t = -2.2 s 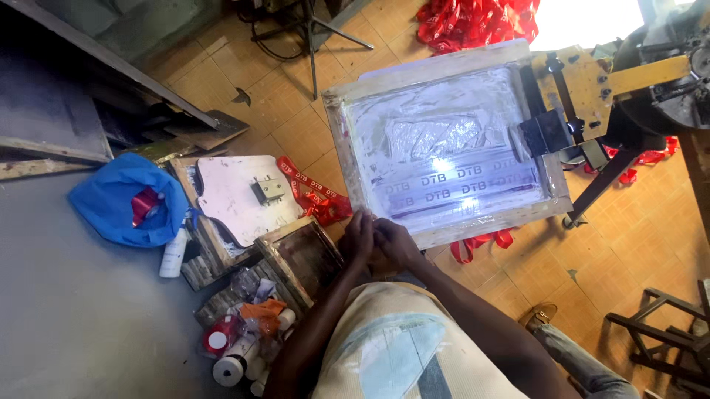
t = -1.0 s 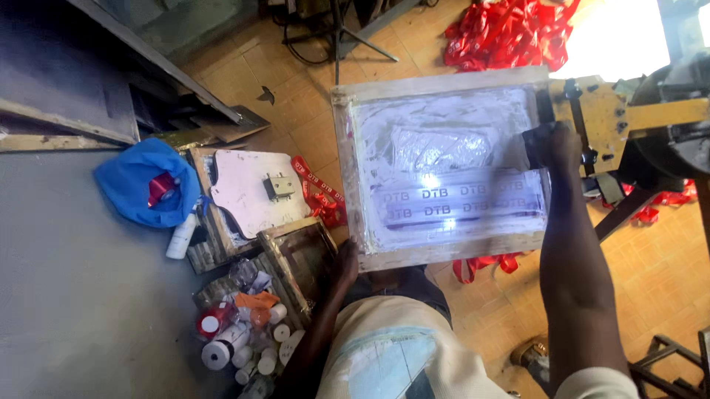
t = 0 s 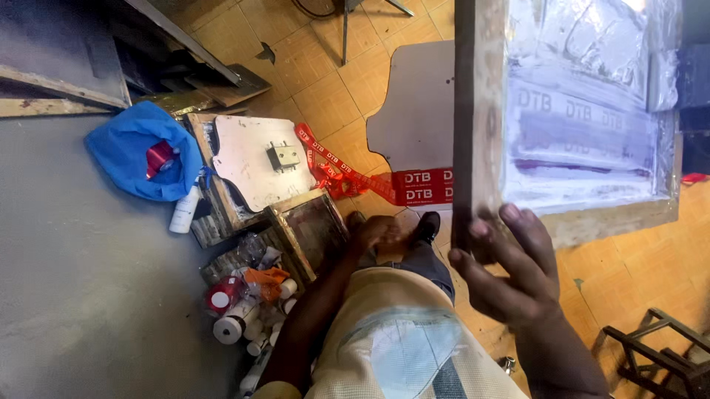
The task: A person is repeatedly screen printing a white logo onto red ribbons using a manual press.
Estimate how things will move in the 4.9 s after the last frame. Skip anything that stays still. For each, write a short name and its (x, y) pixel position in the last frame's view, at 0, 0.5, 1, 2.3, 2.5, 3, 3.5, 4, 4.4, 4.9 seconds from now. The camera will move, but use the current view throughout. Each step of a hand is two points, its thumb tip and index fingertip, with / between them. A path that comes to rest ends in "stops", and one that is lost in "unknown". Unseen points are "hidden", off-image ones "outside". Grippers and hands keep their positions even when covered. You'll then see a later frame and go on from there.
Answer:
wooden screen printing frame: (577, 100) (566, 80) (497, 117) (475, 126) (474, 130) (471, 129) (470, 133) (477, 129) (527, 116) (524, 138)
small dark squeegee: (686, 78) (686, 78) (686, 78) (528, 145) (454, 146) (379, 146) (566, 96) (633, 61) stops
left hand: (397, 220)/(397, 228) (408, 212)/(406, 210) (388, 199)/(390, 206) (375, 194)/(372, 201) (377, 199)/(371, 203) (375, 206)/(376, 214) (374, 198)/(375, 213) (373, 216)/(368, 213) (381, 214)/(387, 223) (410, 219)/(403, 220)
right hand: (465, 250)/(450, 257) (435, 220)/(428, 228) (449, 228)/(436, 217) (545, 177)/(551, 175) (471, 192)/(479, 184) (392, 202)/(403, 189) (570, 117)/(593, 114) (499, 165)/(505, 148) (389, 284)/(392, 277) (475, 313)/(460, 294)

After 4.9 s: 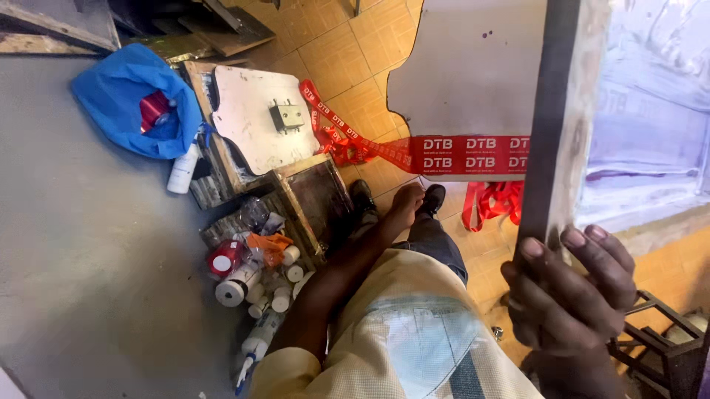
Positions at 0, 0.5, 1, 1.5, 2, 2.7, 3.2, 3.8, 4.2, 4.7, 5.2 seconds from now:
wooden screen printing frame: (632, 100) outside stops
red ribbon with white logos: (472, 164) (472, 164) (529, 162) (539, 162) (561, 161) (564, 166) (565, 170) (591, 170) (516, 173) (472, 170) (464, 170)
left hand: (425, 191)/(417, 191) (422, 177)/(422, 174) (412, 174)/(413, 174) (415, 177)/(409, 178) (419, 175)/(418, 173) (415, 184)/(413, 183) (423, 184)/(420, 181) (435, 177)/(433, 173) (320, 169)/(326, 167) (279, 177)/(278, 178) (261, 178)/(265, 178)
right hand: (529, 298)/(510, 276) (520, 274)/(517, 266) (581, 172)/(604, 170) (639, 165)/(628, 165) (662, 161)/(667, 155) outside/(705, 164) (707, 162)/(697, 156) outside (669, 179)/(686, 169) (623, 169)/(629, 172) (628, 168)/(627, 172)

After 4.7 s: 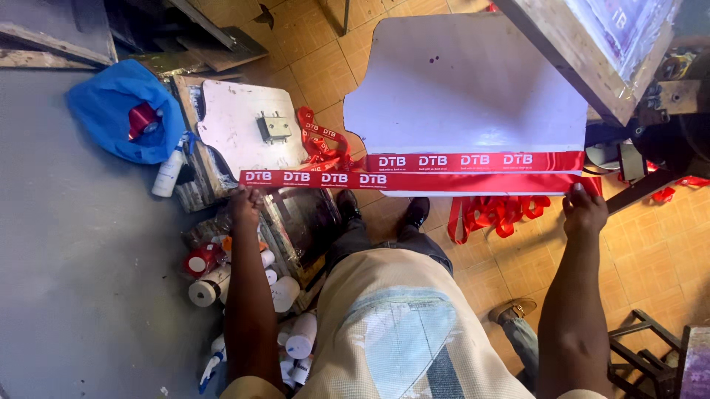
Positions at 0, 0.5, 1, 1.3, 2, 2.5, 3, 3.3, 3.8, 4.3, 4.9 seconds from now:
red ribbon with white logos: (422, 182) (414, 181) (414, 178) (412, 180) (413, 179) (474, 174) stops
red ribbon with white logos: (475, 162) (475, 162) (475, 162) (475, 162) (475, 162) (475, 162) (472, 162) (469, 163) (475, 159) (501, 166) (436, 166)
left hand: (248, 185)/(246, 185) (228, 185)/(234, 185) (230, 183)/(236, 184) (246, 195)/(242, 194) (242, 190)/(246, 191) (412, 204)/(412, 188) (355, 174)/(358, 168) (348, 152)/(361, 164) (369, 172)/(369, 175) (370, 171)/(368, 173) (252, 177)/(258, 178)
right hand: (578, 184)/(583, 187) (582, 183)/(581, 187) (576, 178)/(581, 191) (577, 181)/(584, 193) (576, 174)/(586, 190) (417, 199)/(417, 189) (558, 171)/(571, 174) (592, 145)/(577, 166) (601, 158)/(601, 164) (652, 195)/(658, 175) (597, 170)/(606, 166)

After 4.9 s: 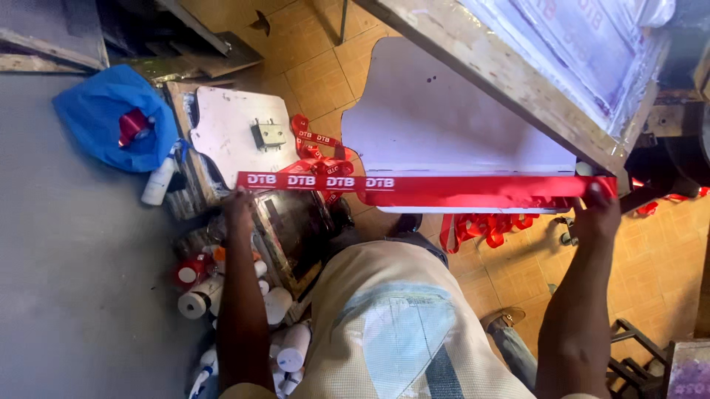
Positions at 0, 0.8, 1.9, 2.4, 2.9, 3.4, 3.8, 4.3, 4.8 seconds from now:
wooden screen printing frame: (549, 50) (549, 50) (549, 50) (549, 50) (549, 50) (549, 50) outside (632, 0) (492, 108)
small dark squeegee: (707, 2) (707, 2) (707, 2) (707, 2) (707, 2) (707, 2) (707, 2) (707, 2) (639, 87)
red ribbon with white logos: (427, 185) (400, 179) (395, 176) (396, 175) (487, 178) (487, 178) (487, 178) hidden hidden
left hand: (242, 186)/(248, 186) (227, 186)/(225, 185) (222, 201)/(224, 190) (230, 191)/(226, 189) (379, 198)/(374, 175) (373, 195)/(367, 177) (391, 198)/(392, 202) (358, 184)/(361, 200) (340, 210)/(341, 193)
right hand: (583, 191)/(592, 187) (561, 188)/(570, 185) (563, 186)/(569, 186) (566, 179)/(577, 183) (403, 192)/(402, 179) (527, 179)/(542, 172) (530, 135)/(543, 129) (444, 220)/(464, 206) (607, 110)/(631, 103)

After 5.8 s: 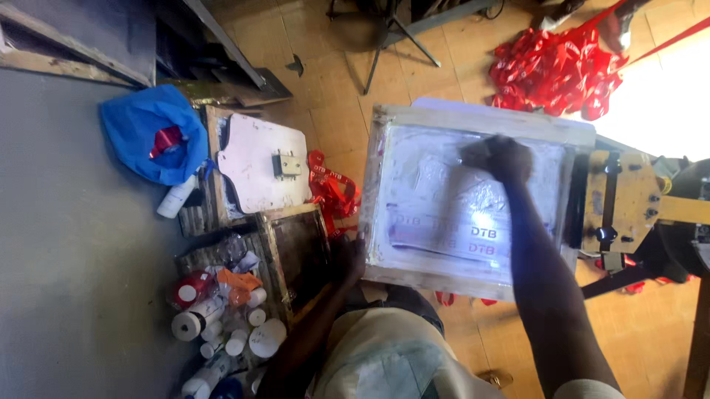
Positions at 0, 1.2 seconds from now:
small dark squeegee: (477, 155) (445, 198)
left hand: (361, 241)/(358, 239) (363, 238)/(366, 254)
right hand: (495, 151)/(500, 153) (452, 210)/(445, 196)

